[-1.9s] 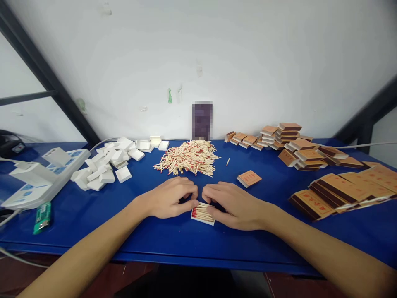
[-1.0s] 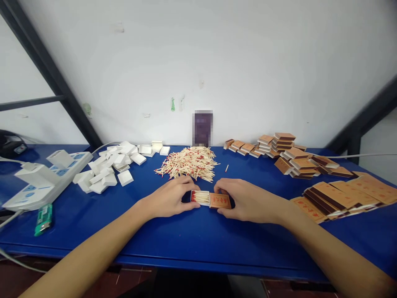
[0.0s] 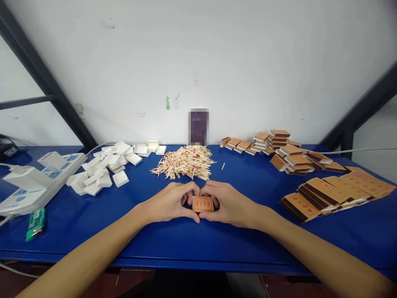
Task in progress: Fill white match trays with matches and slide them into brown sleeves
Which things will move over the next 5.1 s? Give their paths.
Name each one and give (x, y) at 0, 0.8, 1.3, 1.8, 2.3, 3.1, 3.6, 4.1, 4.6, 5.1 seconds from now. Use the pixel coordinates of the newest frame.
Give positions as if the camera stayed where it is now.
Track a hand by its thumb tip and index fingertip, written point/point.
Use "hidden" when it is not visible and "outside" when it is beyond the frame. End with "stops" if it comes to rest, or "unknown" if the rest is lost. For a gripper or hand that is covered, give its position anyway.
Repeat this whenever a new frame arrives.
brown matchbox sleeve: (203, 204) (301, 201) stops
white match tray: (120, 179) (120, 179) (120, 179) (129, 188) (190, 221) (193, 220) stops
brown matchbox sleeve: (244, 146) (244, 146) (244, 146) (239, 145) (231, 173) (237, 180) stops
brown matchbox sleeve: (252, 149) (252, 149) (252, 149) hidden hidden (245, 157) stops
bunch of red-tipped matches: hidden hidden hidden hidden hidden hidden hidden (201, 184) (195, 197) (195, 195)
left hand: (203, 225)/(198, 201) (205, 222)/(198, 216) (170, 173)/(168, 174) (135, 210)/(145, 199) (185, 230)/(199, 226) (186, 185)/(193, 186) (182, 181)/(188, 182) (186, 186)/(191, 187) (185, 189)/(192, 189) (187, 196)/(192, 192)
right hand: (201, 215)/(206, 206) (299, 206)/(302, 198) (247, 188)/(249, 185) (229, 154)/(231, 148) (237, 171)/(233, 170) (242, 163)/(241, 159) (207, 174)/(207, 175) (208, 188)/(207, 191) (206, 199)/(202, 202) (204, 197)/(202, 201)

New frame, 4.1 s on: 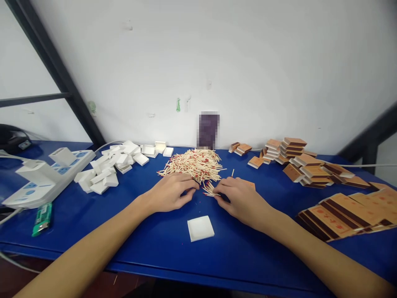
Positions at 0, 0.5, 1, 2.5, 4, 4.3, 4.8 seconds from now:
bunch of red-tipped matches: (209, 189) (202, 203) (202, 201) (203, 203) stops
left hand: (194, 190)/(198, 191) (192, 194)/(199, 194) (194, 201)/(199, 197) (193, 201)/(182, 199) (196, 197)/(191, 198) stops
right hand: (216, 194)/(214, 196) (214, 205)/(209, 209) (212, 203)/(209, 207) (211, 210)/(212, 214) (208, 210)/(206, 212) (209, 203)/(203, 206) (210, 203)/(202, 206)

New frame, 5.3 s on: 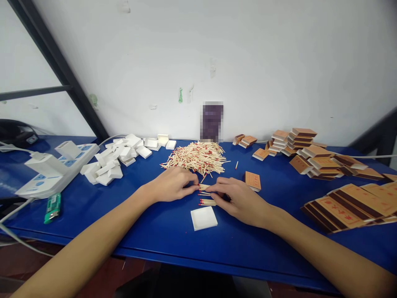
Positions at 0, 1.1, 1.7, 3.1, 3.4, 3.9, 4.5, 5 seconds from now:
left hand: (196, 188)/(195, 189) (196, 186)/(195, 187) (196, 192)/(202, 196) (193, 192)/(201, 194) (196, 192)/(201, 194) (195, 192)/(200, 194) (199, 196)/(202, 196) (201, 197)/(199, 196)

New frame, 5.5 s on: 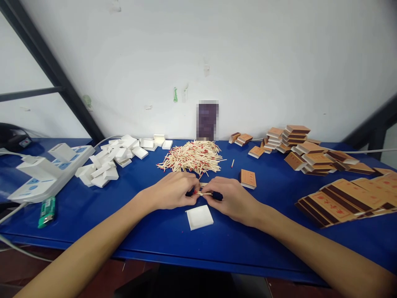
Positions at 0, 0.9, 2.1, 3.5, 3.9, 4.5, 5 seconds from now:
white match tray: (199, 217) (198, 216) (195, 227) (195, 225) stops
bunch of red-tipped matches: (203, 193) (198, 217) (195, 228) (195, 225) stops
bunch of red-tipped matches: (202, 185) (202, 185) (202, 185) (202, 185) (203, 185) (202, 188) (203, 194)
left hand: (194, 195)/(194, 195) (185, 213)/(189, 208) (187, 198)/(190, 203) (195, 202)/(190, 204) (199, 201)/(188, 202) (192, 180)/(197, 182) (189, 180)/(190, 182)
right hand: (207, 195)/(202, 198) (199, 221)/(197, 224) (196, 238)/(201, 228) (206, 218)/(209, 221) (212, 187)/(206, 183) (208, 188)/(205, 188) (210, 185)/(203, 182)

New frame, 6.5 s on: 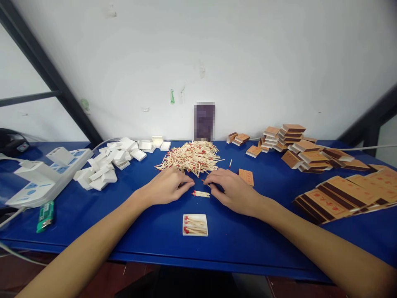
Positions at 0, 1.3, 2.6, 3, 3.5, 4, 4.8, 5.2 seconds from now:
left hand: (192, 184)/(192, 189) (186, 198)/(200, 199) (191, 187)/(200, 182) (192, 190)/(200, 188) (189, 185)/(195, 183) (191, 188)/(200, 186) (188, 182)/(194, 181) (190, 185)/(199, 181)
right hand: (212, 185)/(205, 187) (209, 185)/(211, 187) (212, 179)/(212, 183) (213, 175)/(213, 179) (212, 177)/(212, 181) (216, 171)/(219, 175) (212, 183)/(211, 187) (215, 183)/(214, 186)

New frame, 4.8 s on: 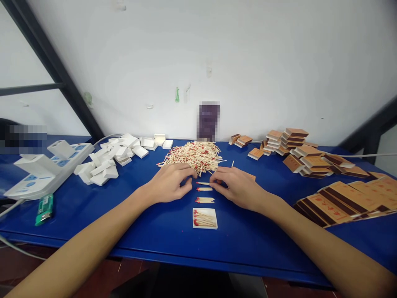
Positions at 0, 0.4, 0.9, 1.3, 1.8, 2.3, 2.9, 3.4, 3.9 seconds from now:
bunch of red-tipped matches: (205, 199) (205, 199) (205, 199) (205, 199) (204, 199) (202, 200) (201, 193) (203, 188) (202, 188)
left hand: (190, 181)/(195, 180) (192, 184)/(201, 181) (198, 189)/(201, 183) (200, 190)/(201, 188) (200, 191)/(201, 189) (200, 191)/(201, 189) (202, 197)/(202, 191) (198, 189)/(197, 189) (199, 190)/(195, 191)
right hand: (214, 183)/(213, 186) (217, 183)/(215, 186) (209, 189)/(208, 189) (208, 189)/(206, 190) (209, 194)/(204, 190) (209, 199)/(205, 203) (207, 198)/(202, 200) (207, 190)/(201, 190) (206, 191)/(201, 194)

